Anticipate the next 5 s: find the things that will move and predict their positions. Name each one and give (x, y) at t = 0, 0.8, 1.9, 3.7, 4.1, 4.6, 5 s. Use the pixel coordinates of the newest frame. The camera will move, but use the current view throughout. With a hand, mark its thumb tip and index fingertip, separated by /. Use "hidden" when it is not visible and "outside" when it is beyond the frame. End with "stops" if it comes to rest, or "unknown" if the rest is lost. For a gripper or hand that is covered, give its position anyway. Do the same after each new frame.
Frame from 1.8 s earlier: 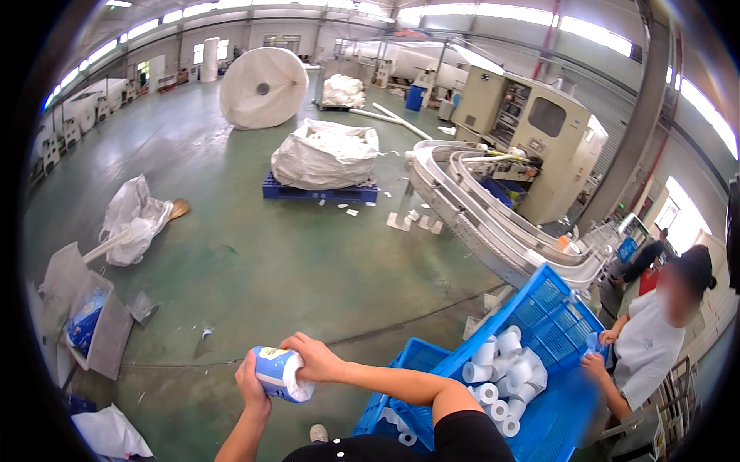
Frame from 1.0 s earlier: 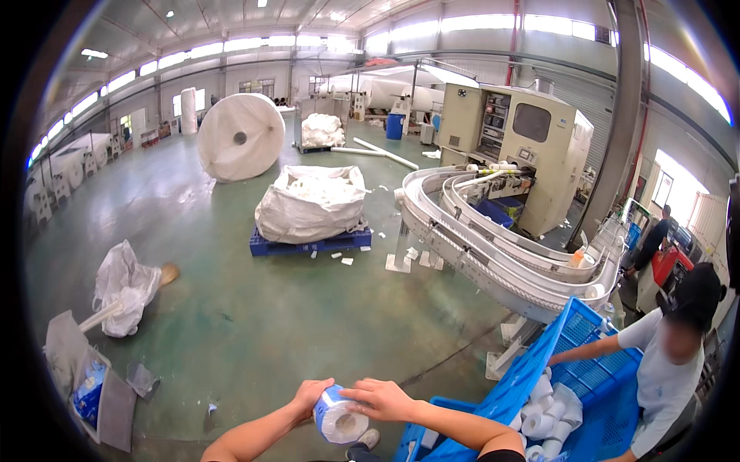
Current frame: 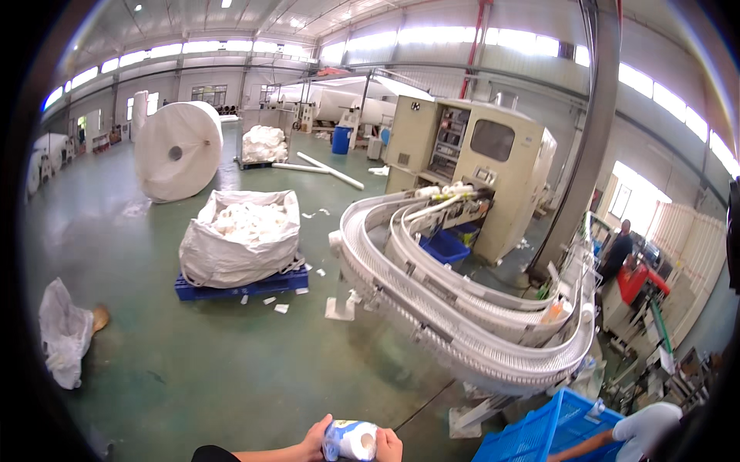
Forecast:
white toilet paper roll: (351, 440) (410, 359) (446, 314) (478, 334) (597, 324) stops
blue printed plastic wrapper: (338, 440) (396, 359) (438, 311) (419, 306) (418, 306) (442, 360) (488, 387)
left hand: (334, 415)/(349, 424) (400, 346)/(401, 344) (427, 303)/(440, 308) (417, 291)/(420, 292) (421, 305)/(424, 307) (454, 325)/(456, 340) (480, 384)/(500, 383)
right hand: (382, 431)/(378, 434) (431, 367)/(418, 365) (470, 309)/(472, 305) (482, 317)/(487, 314) (413, 302)/(420, 290) (448, 358)/(456, 358) (493, 387)/(501, 387)

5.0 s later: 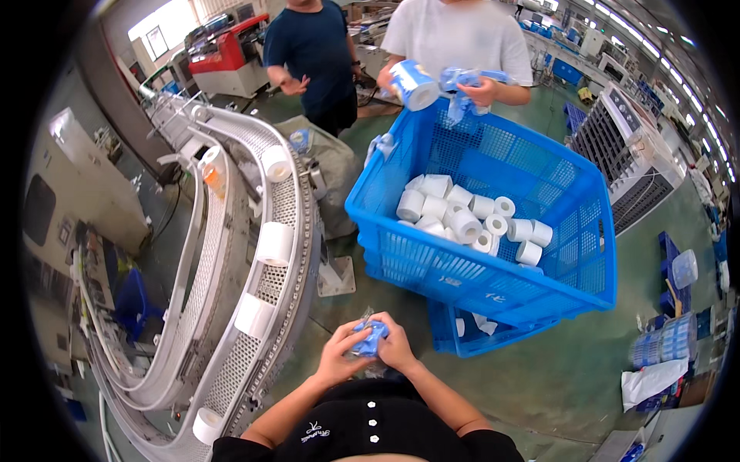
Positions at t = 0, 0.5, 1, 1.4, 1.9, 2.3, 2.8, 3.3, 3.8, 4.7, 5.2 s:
blue printed plastic wrapper: (369, 338) (297, 180) (301, 131) (318, 180) (308, 142) stops
white toilet paper roll: hidden hidden (496, 300) (496, 300) (496, 300) (498, 284) (475, 177) (469, 179) (466, 196) (465, 215) (464, 187)
blue printed plastic wrapper: hidden hidden (496, 300) (496, 300) (496, 300) (498, 284) (474, 176) (464, 175) (463, 190) (462, 193) (465, 176)
left hand: (374, 359)/(372, 332) (294, 188)/(289, 178) (302, 138)/(301, 130) (324, 170)/(322, 176) (301, 120)/(300, 116) (308, 128)/(306, 125) (459, 167)/(460, 179) (449, 161)/(453, 163) (449, 173)/(461, 184) (461, 176)/(473, 190) (442, 162)/(459, 174)
right hand: (370, 332)/(369, 320) (483, 219)/(485, 218) (486, 245)/(488, 246) (468, 245)/(475, 246) (509, 282)/(512, 280) (487, 298)/(487, 295) (486, 194)/(497, 174) (474, 198)/(489, 200) (487, 187)/(497, 173) (492, 187)/(489, 192) (480, 200)/(484, 184)

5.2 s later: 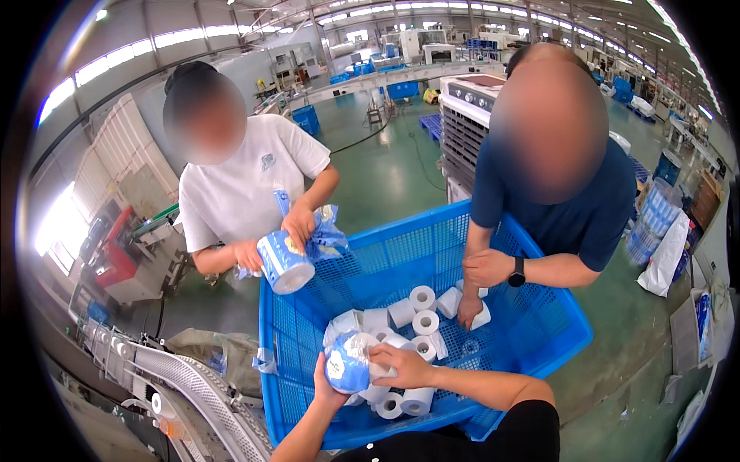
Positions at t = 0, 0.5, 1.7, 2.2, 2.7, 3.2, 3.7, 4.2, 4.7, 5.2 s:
white toilet paper roll: (357, 362) (369, 332) (355, 352) (195, 366) (244, 450) (95, 340) stops
blue printed plastic wrapper: (347, 364) (325, 363) (365, 396) (250, 393) outside (233, 460) (373, 349) (400, 388) (392, 376) (397, 386)
left hand: (321, 356)/(345, 349) (310, 353)/(317, 346) (364, 376)/(358, 365) (220, 387)/(226, 385) outside (205, 456)/(209, 455) (372, 376)/(362, 342) (388, 393)/(391, 382) (391, 381)/(393, 363) (387, 389)/(390, 373)
right hand: (375, 384)/(370, 362) (408, 326)/(393, 335) (392, 342)/(395, 352) (409, 333)/(406, 339) (430, 324)/(435, 323) (394, 376)/(398, 375) (371, 325)/(350, 340) (392, 365)/(381, 380) (383, 360)/(374, 371) (385, 364)/(376, 376)

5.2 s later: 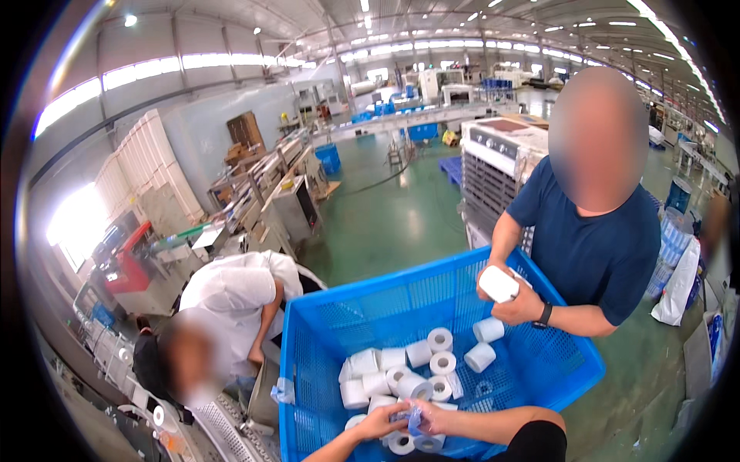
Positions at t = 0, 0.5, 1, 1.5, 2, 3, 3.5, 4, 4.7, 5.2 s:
left hand: (406, 423)/(410, 408) (406, 422)/(411, 406) (405, 423)/(409, 409) (405, 425)/(411, 409) (405, 426)/(411, 412) (405, 426)/(411, 412) (405, 429)/(410, 413) (406, 424)/(411, 415) (397, 411)/(404, 409) (400, 411)/(400, 394)

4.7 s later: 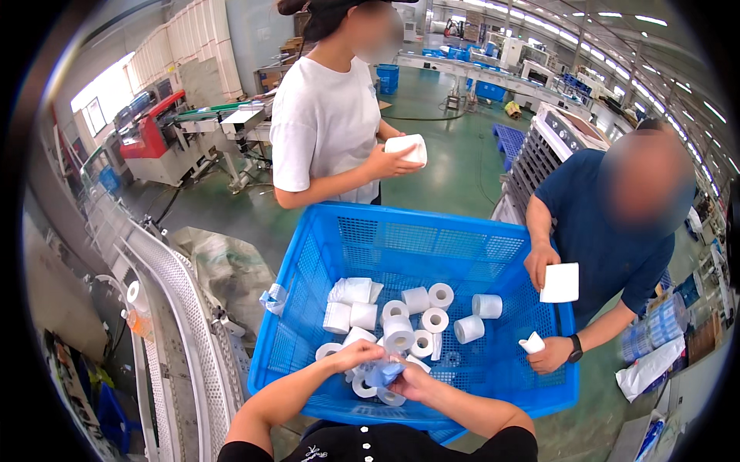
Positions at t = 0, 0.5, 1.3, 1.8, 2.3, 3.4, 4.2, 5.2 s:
blue printed plastic wrapper: (383, 374) (388, 376) (385, 360) (393, 366) (378, 348) (385, 356) (388, 351) (391, 358)
left hand: (384, 360)/(390, 360) (388, 361)/(392, 342) (377, 342)/(371, 339) (392, 362)/(383, 347) (370, 341)/(362, 331) (379, 366)/(389, 345) (385, 354)/(389, 333) (390, 368)/(397, 334)
right hand: (392, 354)/(380, 360) (392, 357)/(384, 358) (391, 356)/(391, 349) (394, 355)/(388, 353) (394, 347)/(389, 344) (391, 356)/(395, 357) (396, 349)/(395, 359) (401, 344)/(400, 343)

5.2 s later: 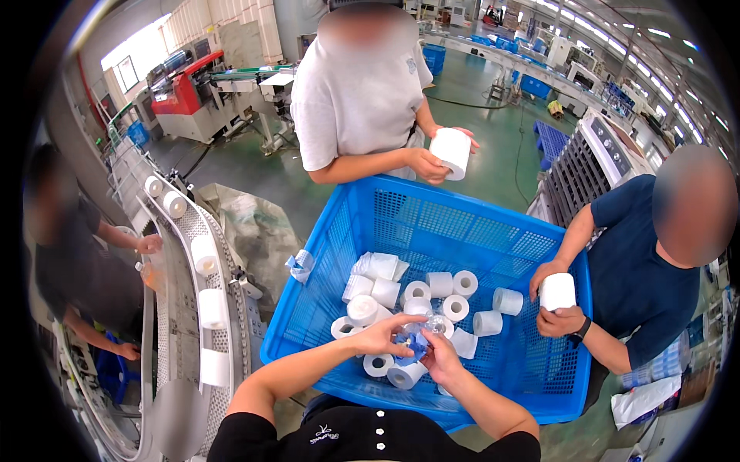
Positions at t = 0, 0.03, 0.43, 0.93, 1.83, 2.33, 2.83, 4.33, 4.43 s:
blue printed plastic wrapper: (413, 342) (412, 342) (410, 342) (403, 334) (416, 333) (411, 333) (411, 333) (413, 322) (416, 329)
left hand: (411, 352)/(424, 318) (411, 354)/(425, 319) (407, 351)/(415, 330) (404, 338)/(405, 323) (408, 342)/(406, 326) (403, 339)/(405, 327) (406, 344)/(408, 326) (401, 329)/(404, 314) (404, 336)/(410, 322)
right hand: (425, 329)/(423, 327) (424, 329)/(422, 328) (420, 333)/(416, 334) (402, 353)/(414, 319) (416, 342)/(415, 332) (416, 341)/(411, 338) (418, 334)/(411, 340) (414, 340)/(425, 317) (412, 344)/(422, 316)

